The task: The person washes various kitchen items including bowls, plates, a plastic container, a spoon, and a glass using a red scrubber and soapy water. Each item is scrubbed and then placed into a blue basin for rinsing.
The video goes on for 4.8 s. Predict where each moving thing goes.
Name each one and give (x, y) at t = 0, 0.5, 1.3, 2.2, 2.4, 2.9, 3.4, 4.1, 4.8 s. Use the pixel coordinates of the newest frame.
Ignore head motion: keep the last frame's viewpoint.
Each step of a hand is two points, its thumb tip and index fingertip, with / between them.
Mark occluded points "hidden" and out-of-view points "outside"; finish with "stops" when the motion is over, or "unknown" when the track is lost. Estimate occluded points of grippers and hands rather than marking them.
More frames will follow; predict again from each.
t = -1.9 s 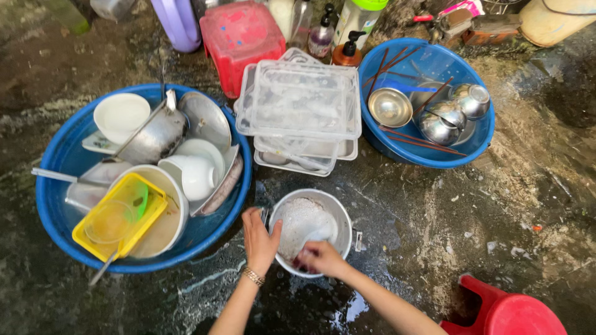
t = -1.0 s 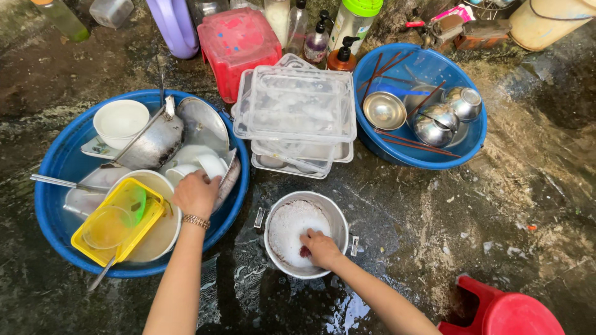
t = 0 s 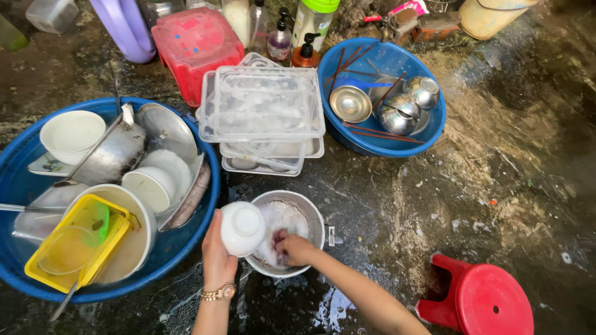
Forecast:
red mesh scrubber: (280, 242) (283, 223) (286, 209) (286, 225) (287, 221) (288, 209) (290, 198) (283, 246) (280, 233)
small white bowl: (242, 228) (275, 243) (275, 232) (268, 226) (256, 227) (282, 204) (280, 233) (267, 225) (281, 218)
left hand: (216, 213)/(228, 207) (261, 223)/(267, 219) (248, 223)/(262, 216) (245, 217)/(261, 210) (262, 222)/(270, 217) (250, 216)/(262, 207) (249, 223)/(267, 216) (243, 226)/(257, 218) (260, 223)/(276, 222)
right hand: (283, 261)/(281, 256) (286, 229)/(290, 223) (281, 199)/(273, 201) (286, 201)/(285, 195) (259, 211)/(258, 209) (267, 226)/(259, 212) (281, 213)/(278, 202) (286, 234)/(285, 217) (271, 244)/(274, 229)

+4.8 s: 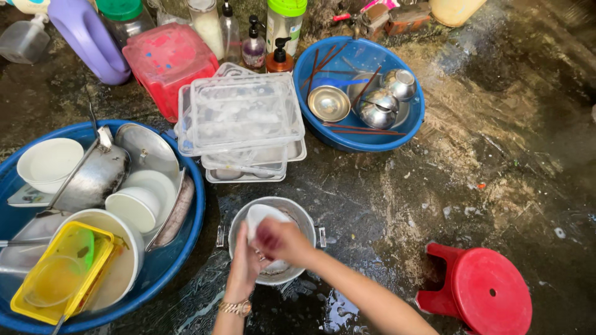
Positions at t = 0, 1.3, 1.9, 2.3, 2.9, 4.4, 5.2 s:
red mesh scrubber: (265, 238) (257, 253) (286, 250) (307, 248) (268, 236) stops
small white bowl: (264, 223) (265, 230) (281, 198) (248, 178) (277, 143) (327, 124) (352, 105)
small steel bowl: (329, 103) (329, 103) (329, 103) (329, 103) (329, 80) (326, 109) (328, 58)
left hand: (243, 230)/(260, 228) (244, 224)/(249, 219) (248, 188)/(260, 182) (224, 160)/(232, 155) (280, 157)/(281, 141) (330, 118)/(313, 126) (343, 93)/(346, 103)
right hand: (254, 250)/(257, 235) (262, 247)/(256, 242) (255, 208)/(251, 196) (285, 254)/(267, 246) (347, 101)/(341, 86) (326, 109)/(326, 88) (357, 80)/(355, 79)

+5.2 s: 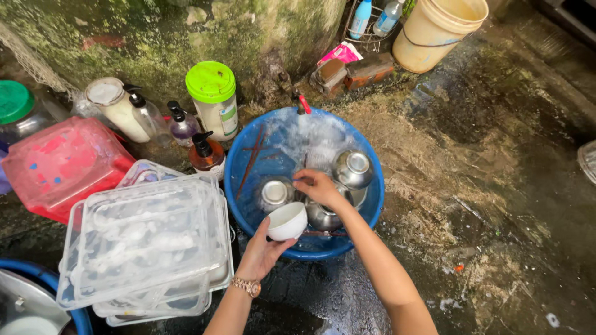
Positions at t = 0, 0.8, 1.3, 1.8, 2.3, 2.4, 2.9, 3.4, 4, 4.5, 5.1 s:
small white bowl: (287, 221) (281, 205) (280, 213) (273, 204) stops
amber soap pump bottle: (207, 155) (207, 155) (207, 155) (207, 155) (207, 155) (207, 155) (207, 155) (207, 155) (207, 155) (207, 155) (183, 149)
left hand: (268, 217)/(281, 216) (268, 253)/(269, 241) (245, 272)/(248, 258) outside outside outside outside outside outside/(99, 300) (159, 301)/(143, 248) (157, 296)/(140, 246)
right hand: (296, 182)/(295, 177) (278, 155)/(276, 148) (274, 205)/(264, 189) (203, 251)/(202, 234) outside outside outside outside outside/(163, 331) (193, 182)/(180, 158) (169, 159)/(166, 145)

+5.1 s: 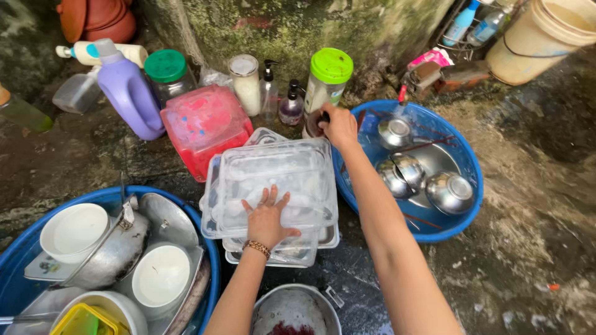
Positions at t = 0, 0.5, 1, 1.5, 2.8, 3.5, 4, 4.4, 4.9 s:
red mesh scrubber: (291, 330) (291, 330) outside (338, 314) outside (283, 333) outside outside outside
small white bowl: (161, 275) (161, 275) (161, 275) (161, 275) (170, 279) (176, 284) (202, 295) outside outside
amber soap pump bottle: (318, 124) (385, 176) (357, 278) stops
left hand: (297, 238)/(286, 194) (300, 255)/(285, 216) outside/(313, 334) (329, 321)/(338, 304) (167, 302)/(142, 279) (149, 291)/(159, 263) (183, 334)/(170, 312) outside/(262, 334) outside/(275, 327)
right hand: (318, 126)/(320, 114) (398, 166)/(410, 156) (365, 267)/(374, 270) (360, 258)/(355, 263) outside outside outside outside outside

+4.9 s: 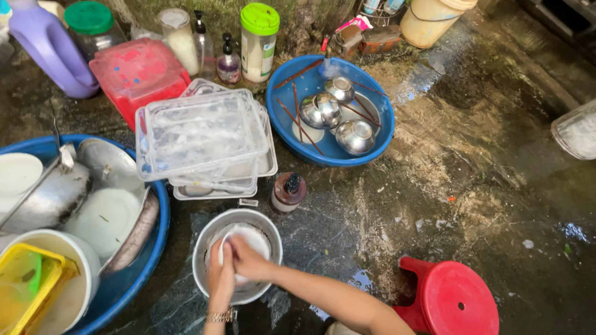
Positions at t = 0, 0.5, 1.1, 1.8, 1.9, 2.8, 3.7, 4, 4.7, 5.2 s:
red mesh scrubber: (228, 246) (232, 238) (234, 252) (236, 267) (225, 277) (251, 282) (225, 236) (242, 227) (225, 238) (196, 242)
small white bowl: (240, 251) (242, 250) (243, 252) (232, 252) (232, 244) (232, 257) (222, 257) (223, 252) (217, 252) (226, 260)
left hand: (218, 245)/(218, 237) (219, 245)/(217, 239) (216, 247)/(217, 239) (218, 244)/(212, 234) (211, 244)/(205, 232) (211, 253)/(219, 251) (195, 247)/(207, 242) (191, 252)/(205, 244) (183, 250)/(200, 243) (203, 249)/(208, 239)
right hand: (234, 253)/(229, 241) (237, 249)/(235, 238) (231, 248)/(230, 243) (238, 284)/(227, 277) (242, 278)/(231, 260) (258, 286)/(238, 284) (221, 245)/(216, 235) (223, 240)/(223, 229) (220, 236)/(218, 230) (197, 245)/(195, 239)

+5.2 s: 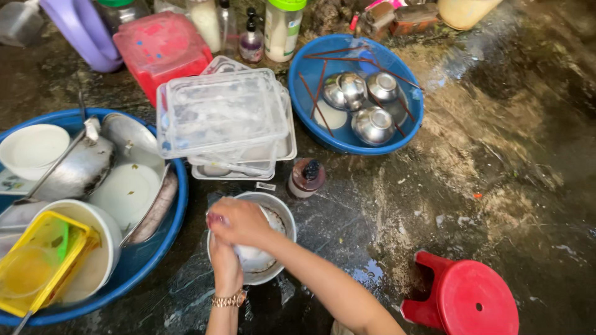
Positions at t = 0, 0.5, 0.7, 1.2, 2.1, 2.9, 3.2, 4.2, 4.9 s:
red mesh scrubber: (216, 221) (224, 241) (239, 198) (273, 240) (273, 240) (260, 252) (254, 222) (248, 240) (272, 207)
small white bowl: (244, 240) (233, 217) (244, 233) (230, 218) (351, 124) (331, 111) stops
yellow plastic lid: (67, 271) (67, 271) (67, 271) (67, 271) (67, 271) (42, 274) (59, 271) (249, 234) (251, 228)
left hand: (222, 228)/(227, 219) (208, 222)/(218, 213) (213, 223)/(229, 216) (211, 218)/(215, 207) (228, 223)/(233, 215) (36, 292)/(22, 294) (12, 307)/(23, 311) (230, 234)/(221, 225) (227, 225)/(228, 211)
right hand: (217, 224)/(215, 217) (227, 246)/(216, 233) (232, 197)/(228, 198) (265, 223)/(262, 192) (358, 136)/(372, 116) (268, 254)/(254, 245) (261, 234)/(257, 222) (251, 269)/(244, 249) (268, 233)/(267, 220)

